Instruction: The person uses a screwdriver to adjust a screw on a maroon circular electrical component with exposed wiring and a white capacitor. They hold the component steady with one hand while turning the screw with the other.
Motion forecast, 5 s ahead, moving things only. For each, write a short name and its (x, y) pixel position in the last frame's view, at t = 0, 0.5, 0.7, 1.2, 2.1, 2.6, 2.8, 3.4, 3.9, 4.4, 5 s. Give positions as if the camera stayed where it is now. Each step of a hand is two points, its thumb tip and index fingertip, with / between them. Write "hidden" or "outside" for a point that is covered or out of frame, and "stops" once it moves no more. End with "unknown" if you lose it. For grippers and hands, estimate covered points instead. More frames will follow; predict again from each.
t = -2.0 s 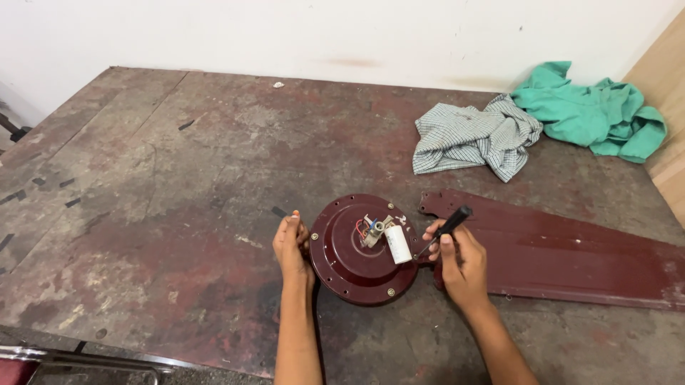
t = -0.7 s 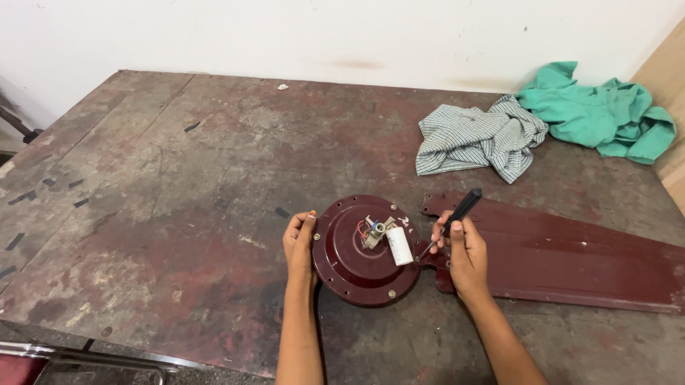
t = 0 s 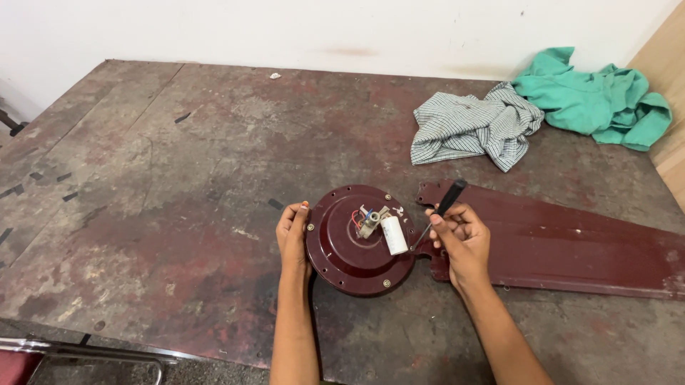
right hand: (434, 217)/(438, 210) (430, 221)/(433, 211) (431, 222)/(437, 201) (425, 223)/(430, 200) (442, 216)/(430, 202) (426, 224)/(430, 200) (434, 218)/(425, 201) (433, 221)/(437, 196) (431, 221)/(433, 201) stops

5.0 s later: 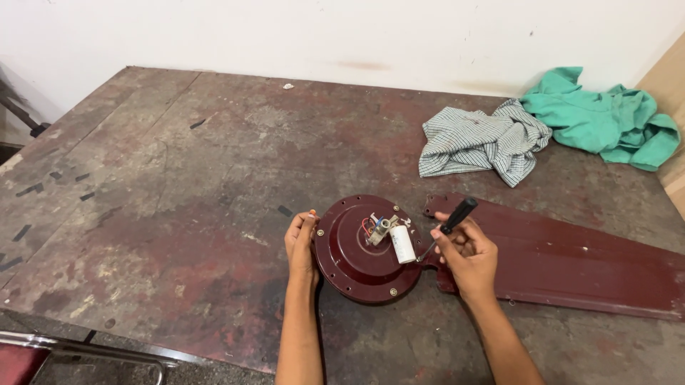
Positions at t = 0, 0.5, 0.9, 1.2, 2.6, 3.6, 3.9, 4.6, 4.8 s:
black-handled screwdriver: (448, 226) (448, 224) (462, 222) (471, 226) (467, 227) (449, 223) stops
left hand: (311, 213)/(316, 216) (311, 213)/(316, 217) (305, 214)/(309, 214) (303, 212)/(298, 202) (298, 230)/(288, 204) (286, 217)/(278, 195) (283, 216)/(287, 190) (325, 214)/(332, 199) (324, 213)/(332, 199)
right hand: (434, 232)/(440, 213) (438, 233)/(435, 215) (457, 229)/(448, 207) (466, 224)/(450, 210) (460, 225)/(444, 220) (443, 230)/(448, 215) stops

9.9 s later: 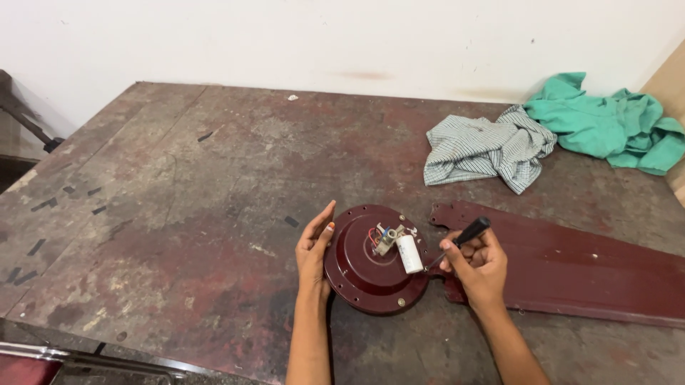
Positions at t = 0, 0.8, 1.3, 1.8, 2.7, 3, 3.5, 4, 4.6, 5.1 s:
left hand: (332, 225)/(329, 208) (285, 227)/(283, 205) (304, 222)/(320, 208) stops
right hand: (447, 243)/(455, 234) (451, 240)/(457, 230) (452, 240)/(448, 227) (458, 242)/(456, 222) (446, 240)/(445, 232) (438, 243)/(454, 246) (450, 240)/(440, 230) (440, 244)/(445, 244) (435, 249)/(454, 249) (464, 236)/(445, 225)

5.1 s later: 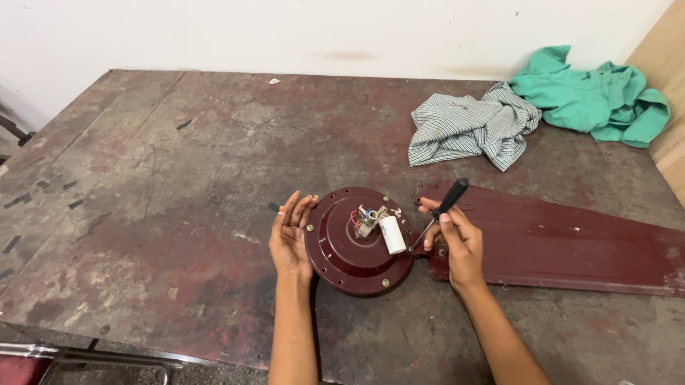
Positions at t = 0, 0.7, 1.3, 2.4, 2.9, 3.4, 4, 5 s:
black-handled screwdriver: (443, 209) (430, 209) (446, 223) (434, 218) (429, 221) (439, 218) stops
right hand: (445, 214)/(427, 204) (429, 220)/(425, 205) (427, 218)/(438, 218) (428, 222)/(422, 206) (430, 224)/(419, 214) (425, 222)/(437, 220) (423, 222)/(422, 212) (421, 224)/(424, 215)

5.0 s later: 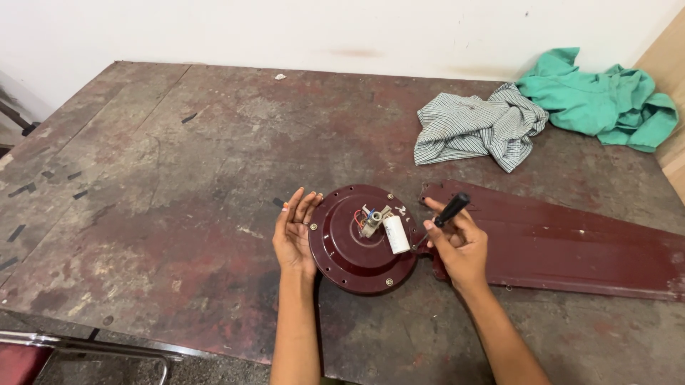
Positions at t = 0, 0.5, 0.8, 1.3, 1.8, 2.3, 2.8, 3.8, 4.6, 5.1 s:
left hand: (286, 206)/(303, 190) (283, 204)/(301, 189) (284, 204)/(301, 189) (283, 205)/(301, 190) (285, 205)/(303, 189) (286, 205)/(301, 190) (286, 205)/(278, 187) (294, 200)/(308, 181) stops
right hand: (427, 224)/(430, 215) (427, 225)/(429, 211) (435, 221)/(429, 206) (429, 226)/(442, 224) (440, 220)/(430, 211) (429, 225)/(445, 224) (439, 219)/(446, 215) (428, 222)/(443, 221) (431, 219)/(425, 206) (427, 225)/(446, 222)

